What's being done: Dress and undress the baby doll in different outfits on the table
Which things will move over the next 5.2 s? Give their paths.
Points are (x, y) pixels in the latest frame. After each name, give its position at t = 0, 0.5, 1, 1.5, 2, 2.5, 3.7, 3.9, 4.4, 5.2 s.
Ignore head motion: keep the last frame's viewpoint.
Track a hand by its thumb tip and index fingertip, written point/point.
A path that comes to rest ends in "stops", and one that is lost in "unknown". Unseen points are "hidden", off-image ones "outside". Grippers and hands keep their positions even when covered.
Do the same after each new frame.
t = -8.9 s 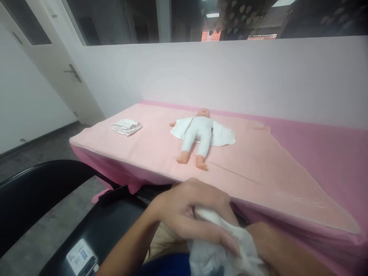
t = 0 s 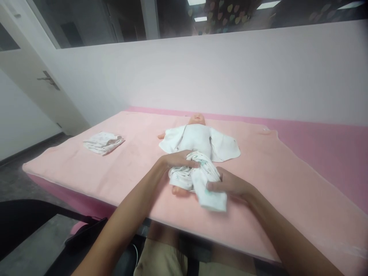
white baby pants with green print: (198, 176) (197, 176) (195, 172) (191, 177) (206, 196) (204, 192) (194, 171) (194, 173) (200, 164) (197, 158)
left hand: (201, 168)/(203, 164) (200, 171)/(202, 168) (195, 177)/(198, 174) (192, 179)/(194, 177) (202, 192)/(200, 180) (202, 190)/(200, 174) (186, 155)/(184, 161) (184, 151)/(175, 160) (187, 142)/(186, 151) (194, 126)/(188, 133)
right hand: (206, 184)/(195, 177) (209, 187)/(194, 176) (208, 184)/(200, 185) (188, 187)/(187, 179) (212, 202)/(213, 197) (207, 194)/(205, 186) (196, 156)/(199, 158) (203, 158)/(216, 164) (214, 139)/(204, 148) (203, 130)/(208, 137)

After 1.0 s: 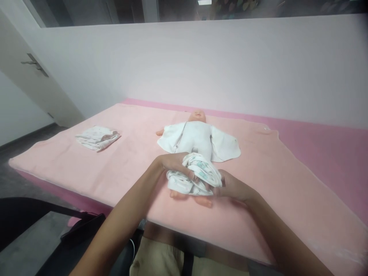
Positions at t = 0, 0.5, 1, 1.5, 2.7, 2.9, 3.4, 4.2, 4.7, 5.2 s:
white baby pants with green print: (195, 175) (191, 181) (206, 199) (204, 195) (195, 174) (194, 175) (201, 166) (197, 158) stops
left hand: (197, 182)/(198, 177) (193, 183)/(194, 180) (202, 196)/(200, 183) (203, 195)/(200, 177) (187, 157)/(184, 163) (184, 152)/(174, 161) (187, 142)/(186, 151) (195, 125)/(189, 132) (189, 124)/(184, 134) (190, 123)/(189, 131)
right hand: (210, 190)/(200, 188) (188, 191)/(187, 182) (212, 206)/(212, 199) (207, 198)/(205, 188) (197, 159)/(200, 159) (203, 159)/(217, 165) (216, 139)/(205, 148) (204, 129)/(209, 136) (208, 130)/(207, 136) (210, 127)/(212, 134)

